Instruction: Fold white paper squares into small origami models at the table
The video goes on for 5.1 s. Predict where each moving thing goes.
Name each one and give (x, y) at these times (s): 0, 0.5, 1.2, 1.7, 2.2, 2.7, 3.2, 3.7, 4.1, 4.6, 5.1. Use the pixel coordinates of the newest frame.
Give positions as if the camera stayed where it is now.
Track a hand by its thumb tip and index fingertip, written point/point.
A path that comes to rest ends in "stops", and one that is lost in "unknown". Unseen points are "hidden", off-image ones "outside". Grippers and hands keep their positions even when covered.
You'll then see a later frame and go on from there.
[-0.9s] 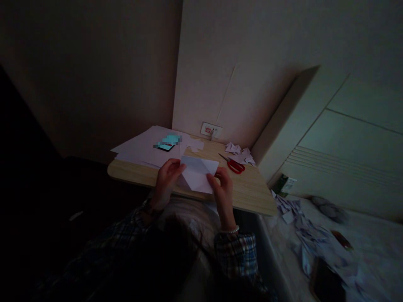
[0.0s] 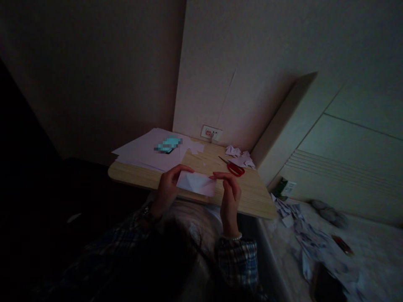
white origami paper: (196, 183) (192, 186) (189, 186) (197, 191) (196, 192) (191, 193) (192, 195) (199, 190) (198, 194) (200, 197) (201, 200)
left hand: (190, 180)/(192, 174) (188, 174)/(188, 170) (188, 177)/(188, 172) (191, 178)/(192, 172) (188, 178)/(194, 174) (184, 174)/(192, 174) (189, 176)/(194, 175) (194, 176)/(192, 175) (192, 177)/(191, 179) (195, 180)/(203, 179) (201, 191)/(198, 193)
right hand: (226, 180)/(217, 178) (209, 181)/(209, 174) (205, 185)/(207, 183) (213, 181)/(211, 182) (212, 182)/(209, 179) (206, 185)/(208, 184) (205, 185)/(203, 185) (214, 181)/(210, 185) (206, 186)/(205, 189) (211, 182)/(211, 189) (213, 183)/(215, 191)

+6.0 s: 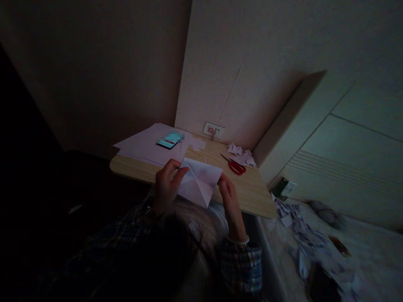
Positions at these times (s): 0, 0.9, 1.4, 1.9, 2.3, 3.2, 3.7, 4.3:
white origami paper: (199, 181) (200, 175) (199, 173) (203, 179) (214, 170) (208, 171) (208, 169) (207, 177)
left hand: (187, 168)/(181, 172) (197, 170)/(196, 169) (196, 170)/(194, 169) (197, 168)/(197, 168) (194, 169)/(188, 167) (196, 172)/(193, 164) (192, 169)/(191, 169) (200, 179)/(201, 179)
right hand: (220, 180)/(209, 173) (221, 178)/(222, 175) (217, 180)/(216, 174) (216, 181)/(212, 178) (224, 178)/(221, 173) (227, 178)/(215, 171) (217, 179)/(213, 171) (211, 182)/(205, 177)

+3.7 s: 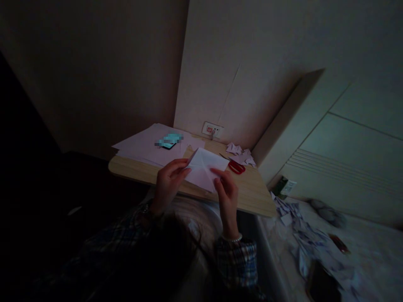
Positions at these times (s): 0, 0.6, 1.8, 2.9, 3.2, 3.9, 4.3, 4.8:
white origami paper: (206, 169) (206, 176) (201, 183) (198, 189) (198, 177) (198, 174) (202, 167) (206, 168)
left hand: (191, 169)/(190, 169) (198, 179)/(200, 179) (205, 181)/(203, 175) (201, 184)/(199, 179) (194, 173)/(189, 168) (191, 172)/(191, 163) (189, 172)/(189, 165) (197, 176)/(199, 165)
right hand: (216, 178)/(212, 171) (209, 182)/(203, 176) (200, 182)/(200, 176) (205, 181)/(209, 174) (232, 173)/(228, 179) (225, 177)/(209, 175) (209, 180)/(216, 166) (214, 178)/(218, 163)

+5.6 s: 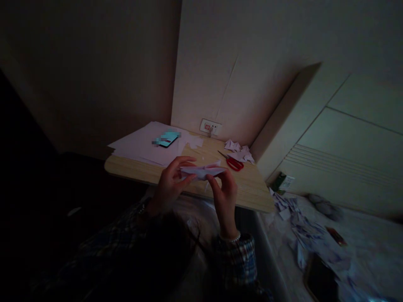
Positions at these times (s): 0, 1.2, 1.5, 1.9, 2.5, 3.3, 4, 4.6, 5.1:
white origami paper: (202, 171) (204, 172) (202, 170) (202, 175) (209, 180) (202, 174) (195, 178) (196, 175) (204, 174)
left hand: (196, 174)/(194, 161) (199, 177)/(205, 174) (190, 167)/(193, 173) (190, 166)/(188, 158) (198, 183)/(208, 170) (191, 175)/(198, 165) (195, 178)/(195, 169) (198, 174)/(197, 168) (198, 175)/(201, 163)
right hand: (208, 175)/(208, 173) (205, 176)/(206, 175) (204, 175)/(219, 163) (209, 174)/(219, 165) (218, 172)/(223, 166) (215, 174)/(216, 168) (214, 184)/(206, 176) (211, 185)/(206, 175) (214, 177)/(215, 171)

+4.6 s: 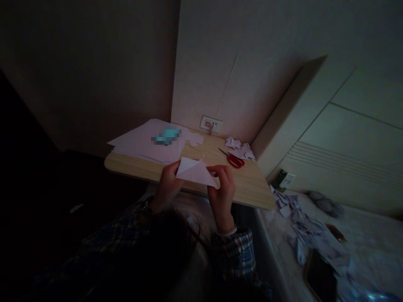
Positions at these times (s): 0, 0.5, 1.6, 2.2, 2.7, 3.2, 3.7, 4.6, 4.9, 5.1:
white origami paper: (196, 172) (204, 171) (201, 172) (203, 177) (203, 180) (208, 178) (204, 170) (193, 168) (194, 172) (194, 171)
left hand: (197, 171)/(197, 165) (197, 172)/(201, 160) (189, 160)/(195, 165) (200, 173)/(200, 167) (201, 174)/(203, 171) (202, 186)/(209, 169) (199, 176)/(200, 161) (193, 172)/(190, 162) (196, 175)/(191, 165) (195, 171)/(190, 160)
right hand: (211, 181)/(205, 172) (214, 174)/(215, 167) (210, 173)/(213, 170) (209, 178)/(208, 168) (210, 183)/(198, 170) (216, 182)/(208, 171) (216, 174)/(209, 165) (200, 185)/(202, 161) (216, 178)/(207, 160) (210, 176)/(200, 167)

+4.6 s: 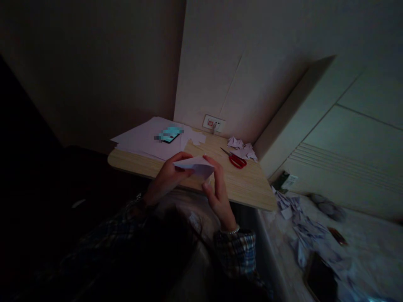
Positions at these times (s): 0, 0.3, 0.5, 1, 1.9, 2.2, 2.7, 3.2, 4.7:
white origami paper: (197, 166) (198, 170) (198, 170) (200, 168) (200, 171) (199, 171) (197, 170) (199, 172) (208, 173)
left hand: (196, 171)/(194, 160) (200, 174)/(194, 163) (199, 170)/(193, 159) (198, 167)/(197, 160) (198, 172)/(203, 164) (200, 172)/(205, 166) (200, 169)/(202, 164) (204, 172)/(206, 166) (205, 184)/(207, 173)
right hand: (204, 184)/(207, 159) (220, 177)/(211, 159) (213, 175)/(204, 166) (208, 174)/(205, 165) (207, 173)/(203, 166) (201, 177)/(199, 171) (200, 184)/(199, 169) (206, 175)/(204, 174) (213, 170)/(210, 179)

